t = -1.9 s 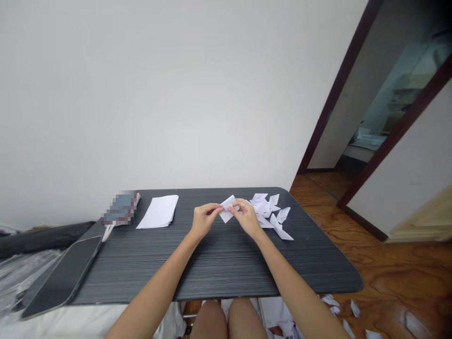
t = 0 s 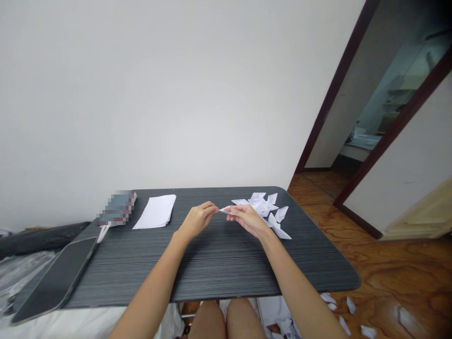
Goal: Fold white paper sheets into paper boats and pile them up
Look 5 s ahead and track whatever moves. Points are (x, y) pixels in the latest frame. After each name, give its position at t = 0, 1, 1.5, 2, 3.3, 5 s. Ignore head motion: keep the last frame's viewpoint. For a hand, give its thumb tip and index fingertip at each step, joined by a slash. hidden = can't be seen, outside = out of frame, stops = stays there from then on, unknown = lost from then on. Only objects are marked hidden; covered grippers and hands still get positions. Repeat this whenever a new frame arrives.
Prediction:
folded white paper sheet: (226, 210) (227, 218) (227, 220) (228, 221) (221, 216) (220, 223)
left hand: (217, 213)/(222, 213) (218, 211)/(219, 216) (219, 213)/(219, 221) (221, 215)/(222, 221) (215, 207)/(217, 207) (221, 228)/(224, 224)
right hand: (230, 208)/(225, 211) (230, 213)/(223, 212) (231, 215)/(223, 218) (228, 214)/(223, 214) (221, 214)/(222, 212) (222, 223)/(217, 223)

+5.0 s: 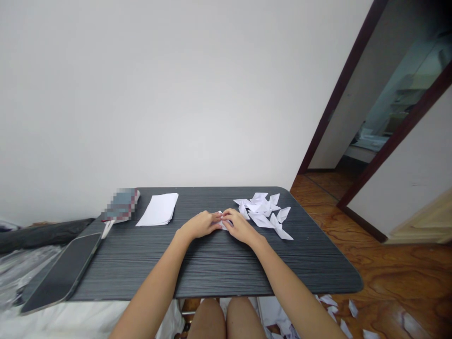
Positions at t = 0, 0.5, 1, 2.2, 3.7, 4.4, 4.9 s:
folded white paper sheet: (222, 221) (220, 216) (220, 217) (217, 222) (212, 224) (216, 223) (215, 219)

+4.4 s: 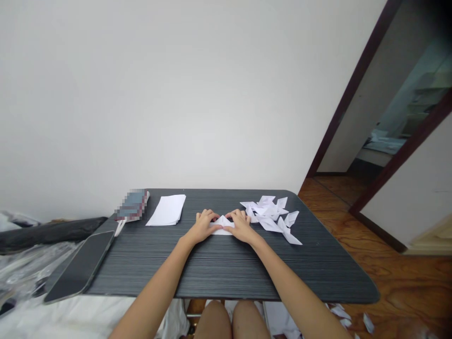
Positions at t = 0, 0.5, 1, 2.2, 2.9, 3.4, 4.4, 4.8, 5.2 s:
folded white paper sheet: (223, 225) (223, 220) (224, 220) (228, 221) (223, 212) (226, 217) (224, 223) (225, 212) (224, 211)
left hand: (222, 227)/(220, 219) (218, 221)/(218, 223) (216, 221)/(218, 220) (217, 223)/(218, 221) (215, 214)/(220, 214) stops
right hand: (223, 227)/(225, 218) (230, 221)/(229, 223) (233, 221)/(228, 219) (234, 224)/(234, 219) (235, 214)/(232, 212) (236, 217)/(232, 204) (236, 219)/(232, 218) (237, 215)/(234, 213) (234, 213)/(235, 213)

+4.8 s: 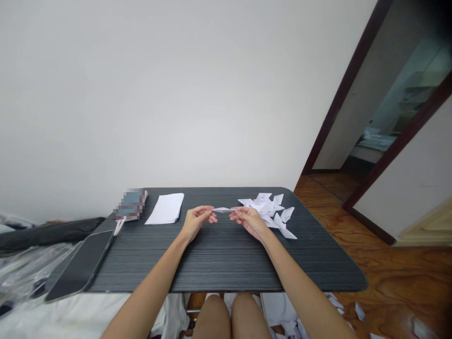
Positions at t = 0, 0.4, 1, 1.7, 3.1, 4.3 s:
left hand: (211, 212)/(214, 209) (212, 211)/(214, 213) (218, 219)/(220, 214) (212, 215)/(212, 220) (219, 216)/(220, 212) (222, 217)/(218, 206)
right hand: (235, 212)/(232, 211) (232, 211)/(233, 211) (236, 209)/(239, 211) (233, 211)/(236, 215) (224, 217)/(220, 221) (226, 215)/(225, 212)

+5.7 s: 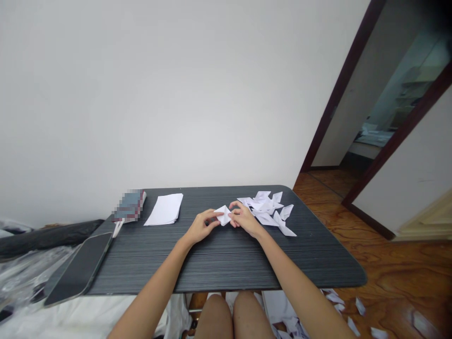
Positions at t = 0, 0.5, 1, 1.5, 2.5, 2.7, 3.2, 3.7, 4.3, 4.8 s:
folded white paper sheet: (224, 215) (223, 214) (222, 212) (222, 213) (222, 216) (223, 216) (223, 217) (223, 222) (224, 222) (224, 226)
left hand: (220, 221)/(224, 214) (217, 218)/(221, 214) (217, 215)/(217, 207) (215, 213)/(216, 213) (217, 219)/(222, 216) (219, 219)/(217, 226) (218, 216)/(225, 217) (216, 216)/(226, 218) (221, 222)/(225, 220) (223, 222)/(225, 229)
right hand: (228, 214)/(228, 210) (228, 221)/(224, 213) (228, 213)/(230, 212) (227, 213)/(232, 213) (230, 218)/(224, 216) (224, 221)/(225, 223) (228, 217)/(221, 213) (230, 219)/(223, 218) (229, 216)/(223, 212) (223, 219)/(223, 221)

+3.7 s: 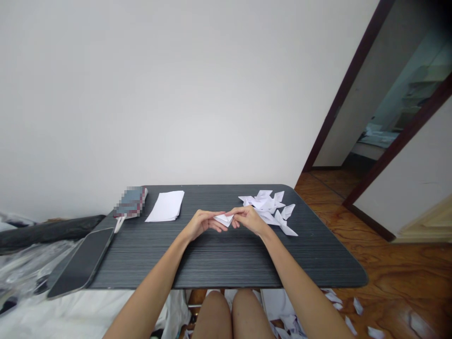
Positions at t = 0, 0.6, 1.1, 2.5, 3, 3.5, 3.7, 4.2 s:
left hand: (217, 214)/(227, 216) (222, 220)/(226, 218) (225, 220)/(226, 227) (226, 221)/(226, 221) (226, 221)/(226, 222) (226, 220)/(225, 225) (222, 218)/(223, 223) (220, 209)/(225, 223)
right hand: (231, 217)/(225, 216) (230, 214)/(224, 210) (224, 217)/(224, 219) (224, 220)/(220, 212) (224, 218)/(221, 215) (227, 218)/(223, 219) (229, 218)/(222, 215) (229, 218)/(216, 211)

